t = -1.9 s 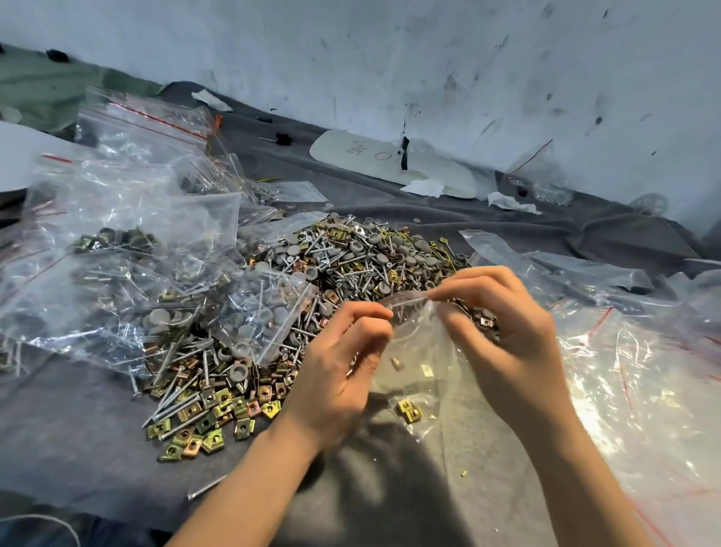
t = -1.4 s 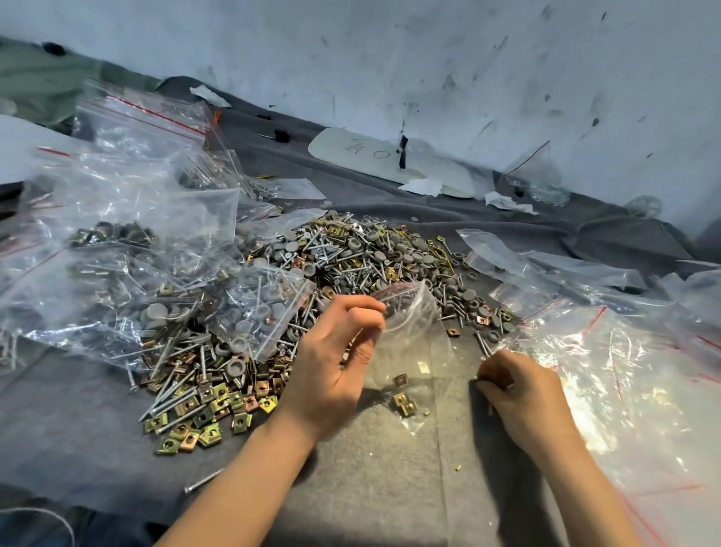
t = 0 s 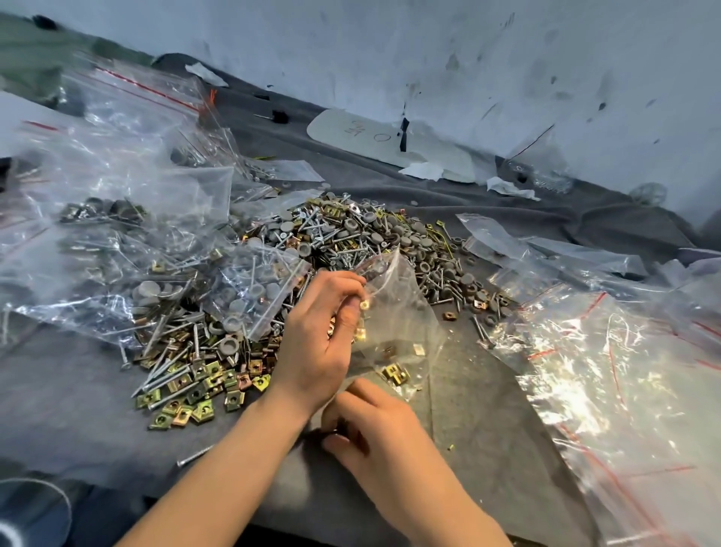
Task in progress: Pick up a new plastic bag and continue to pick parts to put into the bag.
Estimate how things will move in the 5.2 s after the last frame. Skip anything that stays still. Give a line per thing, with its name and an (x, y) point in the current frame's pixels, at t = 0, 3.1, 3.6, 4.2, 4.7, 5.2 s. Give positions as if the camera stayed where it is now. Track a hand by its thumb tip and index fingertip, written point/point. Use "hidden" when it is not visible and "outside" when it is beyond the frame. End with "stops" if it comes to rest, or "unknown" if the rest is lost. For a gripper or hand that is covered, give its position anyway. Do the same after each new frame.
small clear zip bag: (394, 327) hidden hidden (413, 336) (412, 344) (411, 332)
brass square clip nut: hidden (400, 299) (403, 318) (397, 327) (409, 335) (403, 320)
right hand: (321, 437)/(318, 426) (399, 301)/(391, 287) (404, 324)/(399, 311) (400, 334)/(400, 320) (413, 345)/(411, 337) (444, 348)/(434, 356)

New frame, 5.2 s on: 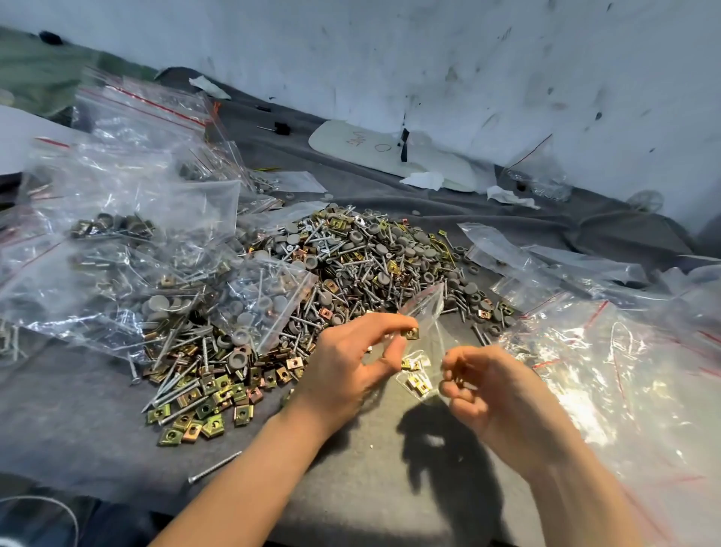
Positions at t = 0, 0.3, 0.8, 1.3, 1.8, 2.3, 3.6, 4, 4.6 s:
small clear zip bag: (419, 344) (415, 348) (420, 342) (417, 350) (409, 331) (401, 316) (398, 314) (403, 321) (403, 316)
left hand: (404, 336)/(411, 322) (405, 335)/(414, 316) (393, 328)/(390, 321) (384, 315)/(390, 309) (376, 314)/(383, 306) (376, 313)/(384, 300) (382, 322)/(392, 309) (390, 317)/(396, 297) (390, 324)/(398, 312)
right hand: (452, 360)/(443, 368) (406, 333)/(404, 351) (481, 283)/(480, 300) (404, 273)/(407, 275) (456, 289)/(449, 303) (455, 316)/(458, 314) (470, 308)/(474, 307) (400, 262)/(408, 254) (482, 341)/(484, 339)

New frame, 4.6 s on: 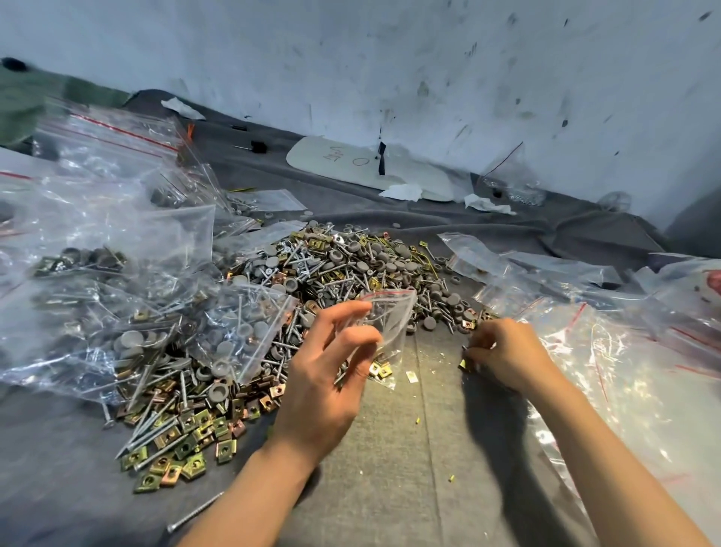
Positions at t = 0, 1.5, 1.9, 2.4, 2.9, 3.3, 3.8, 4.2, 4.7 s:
small clear zip bag: (385, 336) (376, 334) (374, 332) (373, 333) (350, 331) (349, 333) (369, 349) (369, 336) (361, 329)
left hand: (372, 346)/(379, 333) (359, 337)/(368, 324) (358, 333)/(367, 324) (359, 337)/(369, 326) (319, 314)/(329, 309) (297, 313)/(307, 308) (367, 334)/(373, 322) (356, 339)/(363, 325) (349, 331)/(358, 319)
right hand: (467, 352)/(469, 349) (418, 320)/(408, 301) (428, 303)/(427, 305) (421, 330)/(424, 326) (415, 332)/(414, 328) (434, 336)/(424, 331) (375, 297)/(382, 280) (408, 272)/(410, 270) (407, 328)/(408, 332)

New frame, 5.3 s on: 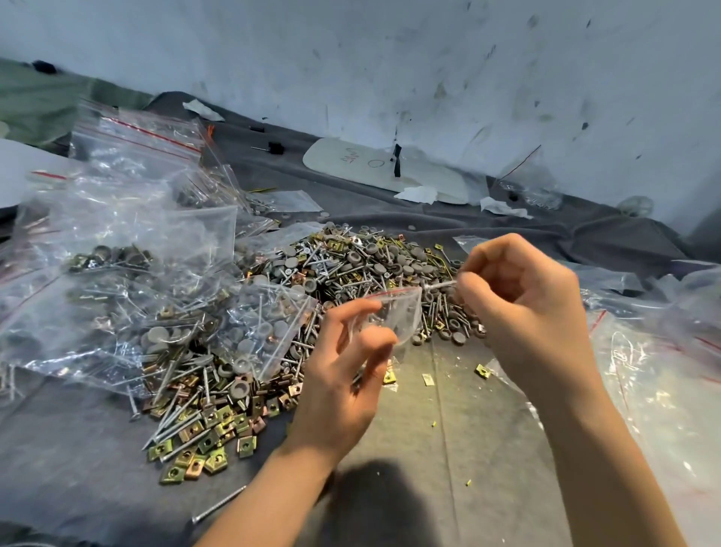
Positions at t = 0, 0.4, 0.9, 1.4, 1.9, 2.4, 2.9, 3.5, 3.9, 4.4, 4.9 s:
small clear zip bag: (392, 333) (395, 335) (382, 330) (376, 327) (383, 337) (396, 327) (407, 330) (437, 357) (428, 363) (424, 353) (429, 368)
grey round plastic cap: hidden hidden hidden hidden hidden (445, 348) (457, 347) (476, 346) hidden hidden hidden
left hand: (387, 349)/(392, 333) (388, 350)/(395, 334) (374, 337)/(382, 322) (367, 334)/(375, 319) (377, 336)/(383, 318) (388, 323)/(396, 314) (395, 290)/(410, 289) (436, 376)/(436, 364) (429, 376)/(429, 360) (409, 348)/(421, 334) (417, 364)/(428, 354)
right hand: (452, 279)/(456, 279) (457, 251)/(459, 263) (408, 332)/(409, 326) (417, 329)/(416, 322) (378, 269)/(370, 260) (461, 327)/(453, 314) (431, 340)/(433, 343) (486, 334)/(485, 324) (476, 332)/(468, 315) (454, 336)/(451, 330) (455, 326)/(451, 315)

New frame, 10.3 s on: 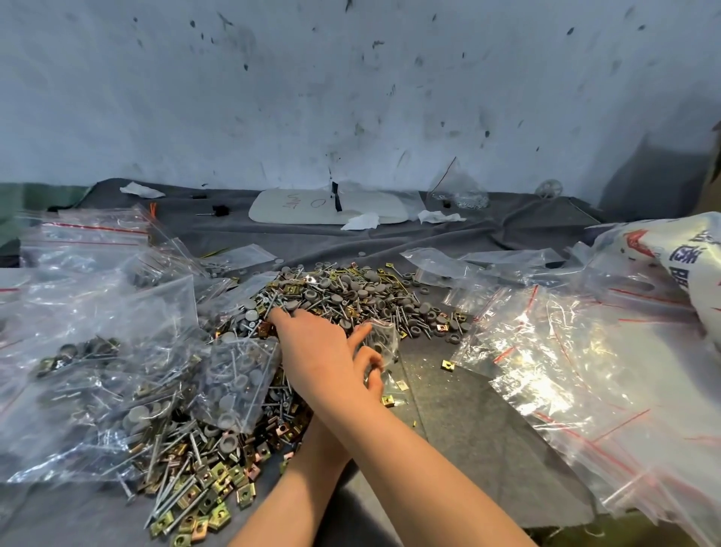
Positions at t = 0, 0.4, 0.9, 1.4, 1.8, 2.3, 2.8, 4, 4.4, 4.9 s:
small clear zip bag: hidden hidden hidden (388, 368) (386, 357) (385, 387) (400, 393) (399, 404) (402, 409) (410, 422)

